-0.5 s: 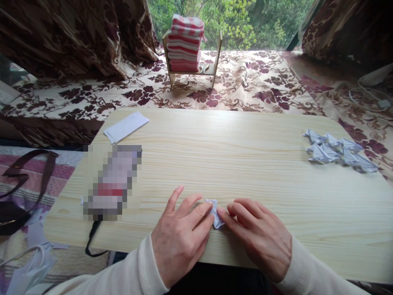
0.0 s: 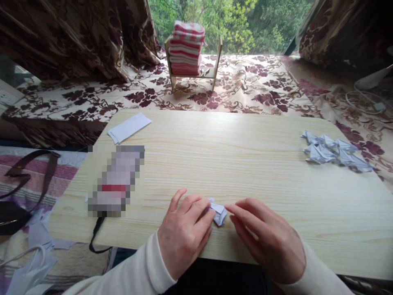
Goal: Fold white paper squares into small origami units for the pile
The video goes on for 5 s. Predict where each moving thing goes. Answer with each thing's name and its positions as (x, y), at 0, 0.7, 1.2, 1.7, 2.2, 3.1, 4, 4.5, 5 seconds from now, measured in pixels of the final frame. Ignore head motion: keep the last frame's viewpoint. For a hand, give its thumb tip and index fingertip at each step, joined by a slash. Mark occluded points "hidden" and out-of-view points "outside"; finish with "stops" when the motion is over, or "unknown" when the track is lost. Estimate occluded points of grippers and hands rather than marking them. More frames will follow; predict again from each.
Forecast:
small folded white origami unit: (218, 213) (217, 207) (213, 211) (211, 211) (210, 213) (209, 213) (209, 212) (213, 212) (217, 208)
left hand: (212, 223)/(219, 214) (213, 212)/(217, 210) (209, 215)/(212, 215) (207, 215)/(211, 216) (206, 215)/(210, 216) (204, 213)/(206, 220) (202, 228)/(212, 216) (205, 229)/(216, 219) (214, 228)/(222, 216)
right hand: (236, 215)/(223, 205) (225, 211)/(218, 214) (219, 213)/(219, 218) (215, 213)/(218, 219) (216, 213)/(218, 220) (217, 212)/(217, 218) (220, 211)/(216, 211) (234, 232)/(218, 210) (229, 226)/(217, 216)

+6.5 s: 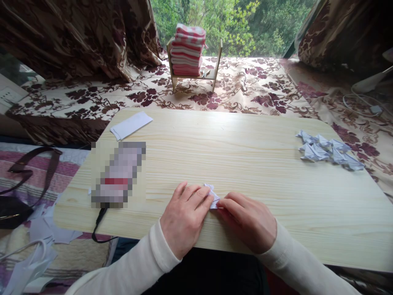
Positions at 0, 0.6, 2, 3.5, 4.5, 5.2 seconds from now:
left hand: (208, 208)/(218, 198) (205, 210)/(217, 199) (205, 212)/(216, 200) (210, 218)/(218, 209) (202, 205)/(212, 194) (200, 184)/(209, 177)
right hand: (221, 206)/(218, 211) (218, 204)/(219, 213) (216, 203)/(218, 209) (225, 221)/(213, 211) (228, 216)/(210, 198) (225, 212)/(210, 198)

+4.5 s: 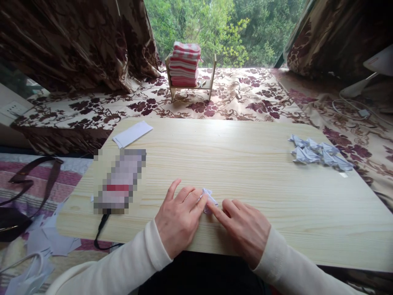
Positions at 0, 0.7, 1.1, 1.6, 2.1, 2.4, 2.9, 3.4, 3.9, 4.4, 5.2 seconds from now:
small folded white origami unit: (209, 201) (209, 200) (211, 200) (212, 206) (225, 165) (230, 152) (233, 162) (224, 153) (224, 153) (224, 155) (220, 160)
left hand: (201, 208)/(210, 197) (198, 189)/(207, 182) (206, 185)/(207, 183) (208, 194)/(205, 193) (223, 163)/(217, 169) (223, 150)/(224, 153) (221, 161)/(231, 162) (220, 152)/(215, 159) (220, 153)/(209, 164) (221, 155)/(211, 165) (217, 161)/(212, 167)
right hand: (226, 219)/(208, 201) (223, 215)/(208, 202) (243, 214)/(225, 196) (235, 210)/(225, 201) (248, 159)/(237, 152) (248, 141)/(232, 146) (242, 151)/(238, 165) (242, 148)/(234, 159) (235, 156)/(234, 162) (235, 156)/(233, 162) (238, 160)/(237, 158)

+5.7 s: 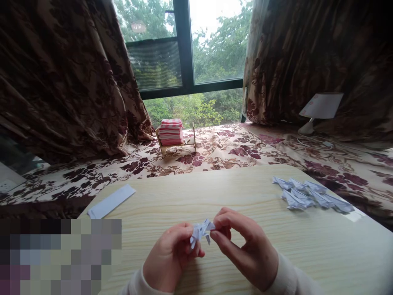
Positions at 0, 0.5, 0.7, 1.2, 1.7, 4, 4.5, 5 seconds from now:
small folded white origami unit: (202, 232) (197, 225) (200, 229) (202, 227) (200, 229) (297, 169) (295, 171) (298, 175)
left hand: (194, 227)/(190, 243) (188, 220)/(188, 239) (192, 224)/(193, 239) (196, 232)/(198, 224) (198, 233)/(201, 221) unknown
right hand: (214, 232)/(215, 240) (216, 224)/(215, 227) (214, 225)/(214, 229) (213, 219)/(215, 221) (212, 222)/(209, 223) (304, 164)/(304, 164) (301, 167)/(301, 167) (279, 187)/(275, 185)

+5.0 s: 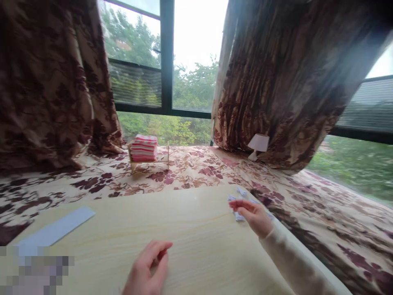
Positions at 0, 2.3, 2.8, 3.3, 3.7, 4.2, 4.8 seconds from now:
white lined paper sheet: (56, 230) (61, 234) (57, 234) (109, 224) (173, 236) (161, 261) (162, 266)
left hand: (169, 256)/(177, 252) (67, 227)/(69, 222) (66, 228)/(68, 222) (101, 226)/(104, 228) (164, 238)/(163, 246) (169, 252)/(173, 253) (167, 251)/(174, 258)
right hand: (231, 205)/(229, 204) (172, 253)/(167, 257) (172, 251)/(167, 255) (174, 239)/(169, 230) (184, 230)/(176, 235) (171, 250)/(163, 246) (178, 254)/(161, 259)

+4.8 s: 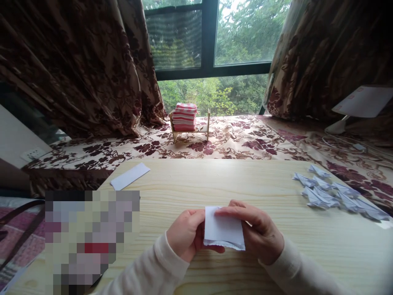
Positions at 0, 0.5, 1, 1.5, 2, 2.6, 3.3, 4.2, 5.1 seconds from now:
white lined paper sheet: (223, 227) (224, 228) (224, 226) (226, 228) (224, 220) (225, 220) (222, 224) (228, 207) (225, 210)
left hand: (219, 211)/(226, 219) (220, 212)/(225, 218) (211, 204)/(223, 213) (223, 213)/(225, 221) (218, 210)/(226, 211) (221, 214)/(226, 213) (218, 208)/(217, 212) (212, 203)/(212, 210) (219, 214)/(216, 218)
right hand: (231, 217)/(213, 216) (234, 222)/(214, 216) (239, 223)/(216, 219) (225, 217)/(224, 217) (232, 200)/(221, 207) (224, 210)/(227, 215) (224, 207)/(225, 218) (236, 193)/(233, 204) (234, 195)/(232, 207)

